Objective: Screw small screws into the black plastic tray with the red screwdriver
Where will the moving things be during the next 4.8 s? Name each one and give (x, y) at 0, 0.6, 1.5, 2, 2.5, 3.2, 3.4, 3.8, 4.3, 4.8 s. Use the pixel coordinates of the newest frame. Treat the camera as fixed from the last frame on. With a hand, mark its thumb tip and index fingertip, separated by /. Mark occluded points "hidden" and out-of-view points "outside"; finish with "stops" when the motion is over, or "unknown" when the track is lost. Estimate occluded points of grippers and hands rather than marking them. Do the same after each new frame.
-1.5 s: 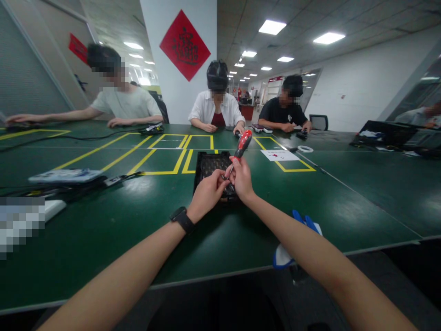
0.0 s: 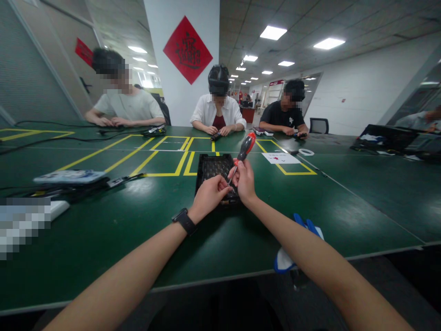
red and black screwdriver: (241, 156) (241, 156) (241, 163) (238, 166) (238, 166) (239, 167) (240, 167) (244, 167) stops
left hand: (231, 189)/(227, 189) (231, 188)/(230, 186) (250, 210)/(247, 216) (258, 227)/(254, 229) (261, 244)/(255, 245) (278, 276)/(275, 276) (278, 277)/(274, 277) (273, 253)/(265, 255) (217, 181)/(212, 180) (219, 181)/(218, 177)
right hand: (242, 161)/(235, 161) (241, 161)/(235, 161) (234, 164)/(234, 163) (230, 168)/(230, 167) (232, 166)/(232, 166) (235, 166)/(233, 166) (233, 167)/(233, 165) (237, 164)/(237, 169) (247, 161)/(245, 169) (244, 162)/(242, 169)

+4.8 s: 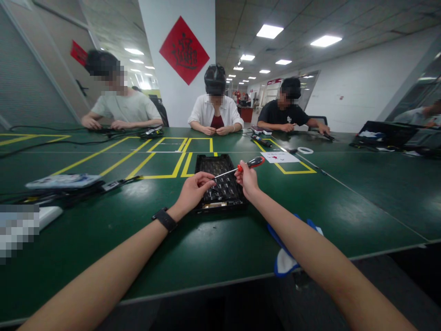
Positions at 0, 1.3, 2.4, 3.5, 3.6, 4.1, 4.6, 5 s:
red and black screwdriver: (243, 167) (244, 168) (233, 166) (244, 164) stops
left hand: (215, 182)/(215, 178) (213, 186)/(213, 184) (214, 189)/(218, 182) (212, 191)/(218, 185) stops
right hand: (241, 161)/(239, 169) (242, 162)/(241, 170) (225, 167)/(225, 171) (239, 161)/(240, 165) (239, 162)/(240, 166) unknown

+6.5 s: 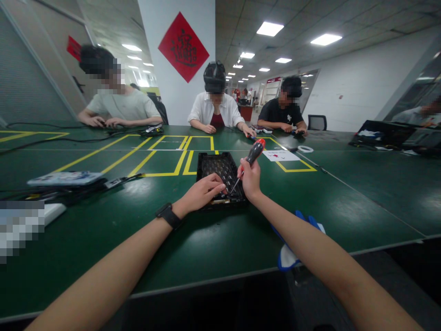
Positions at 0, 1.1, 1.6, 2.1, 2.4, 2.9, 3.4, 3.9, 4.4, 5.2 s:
red and black screwdriver: (249, 162) (248, 162) (249, 162) (252, 165) (252, 166) (252, 167) (252, 167) (252, 167) (253, 167) (256, 170)
left hand: (224, 187)/(227, 193) (225, 188)/(227, 197) (226, 188)/(228, 197) (226, 189)/(229, 197) (226, 189)/(229, 197) (226, 191)/(231, 197) (227, 190)/(230, 197) (227, 191)/(231, 197) (225, 187)/(231, 191) (198, 172)/(200, 163)
right hand: (243, 159)/(244, 162) (242, 159)/(242, 162) (244, 159)/(244, 162) (248, 159)/(247, 165) (249, 159)/(248, 165) (250, 159)/(249, 165) (250, 160)/(249, 165) (250, 161)/(249, 166) (252, 161)/(251, 166) (254, 164)/(255, 167)

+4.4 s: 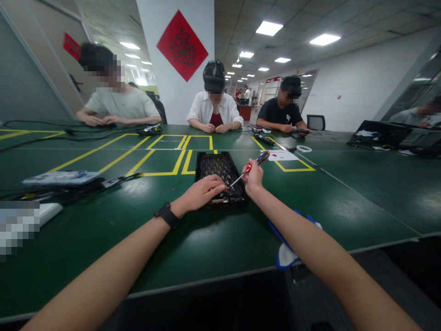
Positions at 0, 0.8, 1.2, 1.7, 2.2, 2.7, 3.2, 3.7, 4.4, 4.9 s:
red and black screwdriver: (252, 166) (255, 169) (250, 168) (247, 167) (247, 167) (245, 167) (243, 167) (247, 163) (244, 154) (241, 155)
left hand: (224, 186)/(230, 190) (197, 171)/(199, 162) (196, 172)/(200, 163) (196, 166)/(201, 160) unknown
right hand: (250, 160)/(250, 165) (253, 163)/(254, 166) (248, 163)/(250, 167) (246, 161)/(246, 165) (249, 161)/(246, 163) (246, 161)/(243, 163) (243, 161)/(241, 165) (251, 155)/(245, 159) (241, 153)/(236, 153) (236, 158)/(234, 155)

